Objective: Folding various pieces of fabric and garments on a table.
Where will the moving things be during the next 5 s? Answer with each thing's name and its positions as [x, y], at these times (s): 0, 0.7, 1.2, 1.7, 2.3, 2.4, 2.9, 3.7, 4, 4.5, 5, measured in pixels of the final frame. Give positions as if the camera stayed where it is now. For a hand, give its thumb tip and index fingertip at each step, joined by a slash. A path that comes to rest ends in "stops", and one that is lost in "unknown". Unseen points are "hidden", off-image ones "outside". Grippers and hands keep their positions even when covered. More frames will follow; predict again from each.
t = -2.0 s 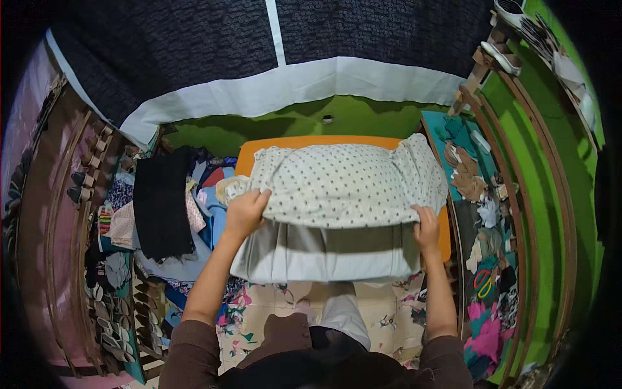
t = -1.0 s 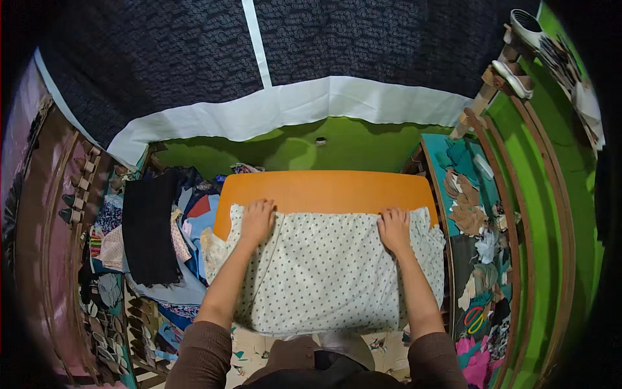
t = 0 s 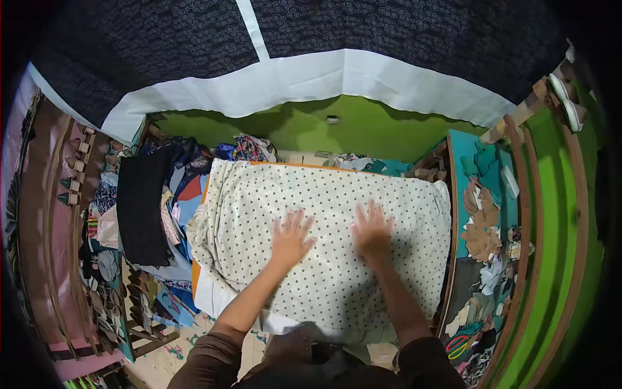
cream polka-dot garment with white lining: [326, 243] [312, 262] [312, 276] [315, 281] [315, 320] [313, 313] [319, 249] [329, 231] [327, 241] [315, 245] [322, 244]
left hand: [309, 236]/[304, 212] [253, 300]/[247, 284] [228, 294]/[204, 281] [226, 301]/[220, 292] [194, 280]/[199, 266] [193, 261]/[199, 250] [227, 183]/[212, 170] [230, 149]/[227, 150] [286, 204]/[285, 182] [235, 227]/[231, 208] [282, 255]/[285, 253]
right hand: [359, 224]/[367, 205] [358, 312]/[366, 299] [388, 324]/[415, 321] [398, 325]/[405, 315] [442, 322]/[443, 303] [451, 303]/[450, 287] [434, 227]/[443, 218] [460, 180]/[460, 175] [403, 202]/[409, 186] [392, 247]/[398, 227] [362, 268]/[361, 262]

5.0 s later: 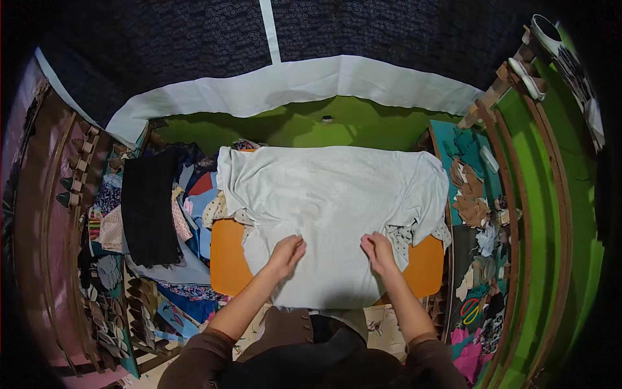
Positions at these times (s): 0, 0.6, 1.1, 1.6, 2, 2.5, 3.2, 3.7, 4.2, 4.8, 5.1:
cream polka-dot garment with white lining: [330, 219] [330, 205] [333, 203] [335, 207] [326, 209] [339, 210] [347, 211] [331, 209] [265, 208] [269, 203] [265, 203]
left hand: [296, 233]/[297, 232] [277, 186]/[286, 191] [277, 220]/[278, 215] [246, 200]/[246, 198] [226, 233]/[210, 229] [398, 250]/[410, 225] [416, 241]/[422, 226] [356, 196]/[346, 176] [198, 226]/[191, 223] [291, 217]/[281, 206] [259, 204]/[257, 205]
right hand: [370, 236]/[367, 232] [385, 186]/[377, 193] [386, 225]/[383, 218] [407, 218]/[396, 214] [407, 234]/[405, 234] [423, 238]/[420, 237] [422, 219]/[418, 213] [378, 197]/[379, 182] [242, 243]/[231, 223] [325, 216]/[330, 208] [300, 216]/[307, 211]

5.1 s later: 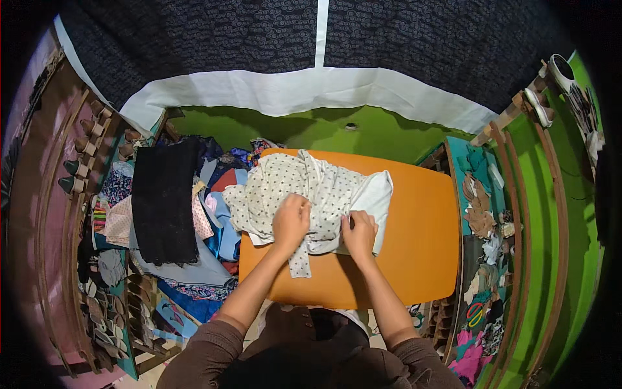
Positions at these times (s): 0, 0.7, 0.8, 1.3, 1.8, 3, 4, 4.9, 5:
cream polka-dot garment with white lining: [311, 204] [312, 207] [311, 206] [310, 205] [317, 207] [349, 217] [356, 218] [349, 219] [345, 218]
left hand: [308, 205]/[305, 205] [314, 209]/[310, 207] [306, 215]/[306, 208] [305, 244]/[311, 213] [284, 221]/[295, 210] [370, 247]/[366, 227] [325, 207]/[333, 213] [349, 237]/[335, 214] [346, 237]/[333, 216]
right hand: [344, 219]/[350, 215] [354, 211]/[354, 199] [361, 214]/[362, 201] [352, 248]/[351, 224] [377, 251]/[365, 235] [412, 218]/[415, 215] [332, 233]/[338, 224] [354, 232]/[356, 214] [367, 229]/[378, 211]

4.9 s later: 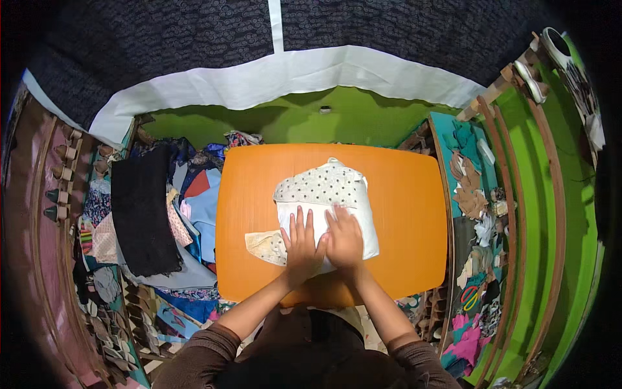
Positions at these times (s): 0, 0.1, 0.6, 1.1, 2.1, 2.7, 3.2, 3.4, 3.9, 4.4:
cream polka-dot garment with white lining: [324, 216] [320, 215] [327, 218] [348, 228] [342, 221] [345, 227] [349, 240] [344, 228] [350, 229] [354, 231]
left hand: [325, 236]/[309, 212] [323, 235]/[307, 214] [310, 229]/[285, 226] [328, 233]/[303, 215] [356, 231]/[337, 210] [348, 201]/[336, 186] [360, 210]/[350, 196] [339, 198]/[326, 186] [333, 222]/[320, 220] [335, 242]/[320, 236]
right hand: [330, 230]/[331, 210] [345, 225]/[356, 205] [355, 217]/[367, 203] [377, 234]/[389, 213] [371, 184]/[368, 182] [371, 188]/[356, 177] [357, 174]/[351, 188] [382, 175]/[376, 181] [386, 198]/[375, 197] [384, 247]/[380, 237]

